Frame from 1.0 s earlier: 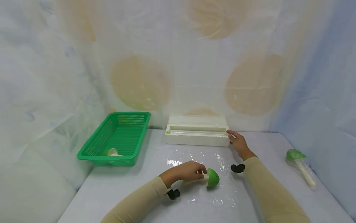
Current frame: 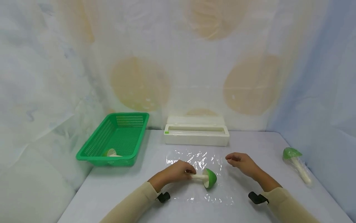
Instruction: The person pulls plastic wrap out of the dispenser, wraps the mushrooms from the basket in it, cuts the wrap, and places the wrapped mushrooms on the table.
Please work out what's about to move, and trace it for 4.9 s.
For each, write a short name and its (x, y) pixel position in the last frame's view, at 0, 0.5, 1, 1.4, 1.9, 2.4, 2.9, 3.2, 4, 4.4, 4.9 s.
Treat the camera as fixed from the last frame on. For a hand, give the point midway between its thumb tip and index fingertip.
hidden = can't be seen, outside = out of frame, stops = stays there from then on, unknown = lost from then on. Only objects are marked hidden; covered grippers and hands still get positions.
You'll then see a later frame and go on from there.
green-capped mushroom: (204, 178) (202, 178) (201, 171) (201, 171) (201, 171) (201, 171) (200, 168) (200, 167) (198, 160) stops
clear plastic wrap sheet: (200, 172) (200, 172) (197, 173) (197, 172) (197, 170) (197, 165) (197, 157) (196, 158) (193, 156) stops
left hand: (197, 178) (194, 178) (178, 202) (172, 203) (172, 198) (173, 183) (173, 163) (174, 158) (173, 158) (173, 159) (179, 160)
right hand: (229, 161) (226, 197) (228, 204) (229, 207) (229, 201) (229, 186) (222, 167) (220, 160) (217, 156) (216, 157) (215, 158)

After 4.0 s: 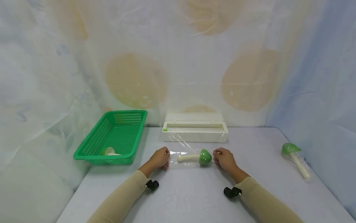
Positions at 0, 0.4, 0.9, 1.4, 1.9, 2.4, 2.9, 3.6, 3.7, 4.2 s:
green-capped mushroom: (197, 158) (198, 157) (196, 157) (198, 153) (199, 143) (199, 143) (198, 144) (192, 143) stops
clear plastic wrap sheet: (192, 154) (193, 152) (193, 151) (194, 148) (196, 141) stops
left hand: (172, 156) (172, 156) (178, 158) (181, 162) (182, 148) (183, 149) (181, 147) (166, 136) (167, 133) (173, 132)
right hand: (217, 153) (215, 154) (214, 155) (210, 160) (216, 148) (215, 148) (219, 147) (213, 133) (207, 132) (177, 133)

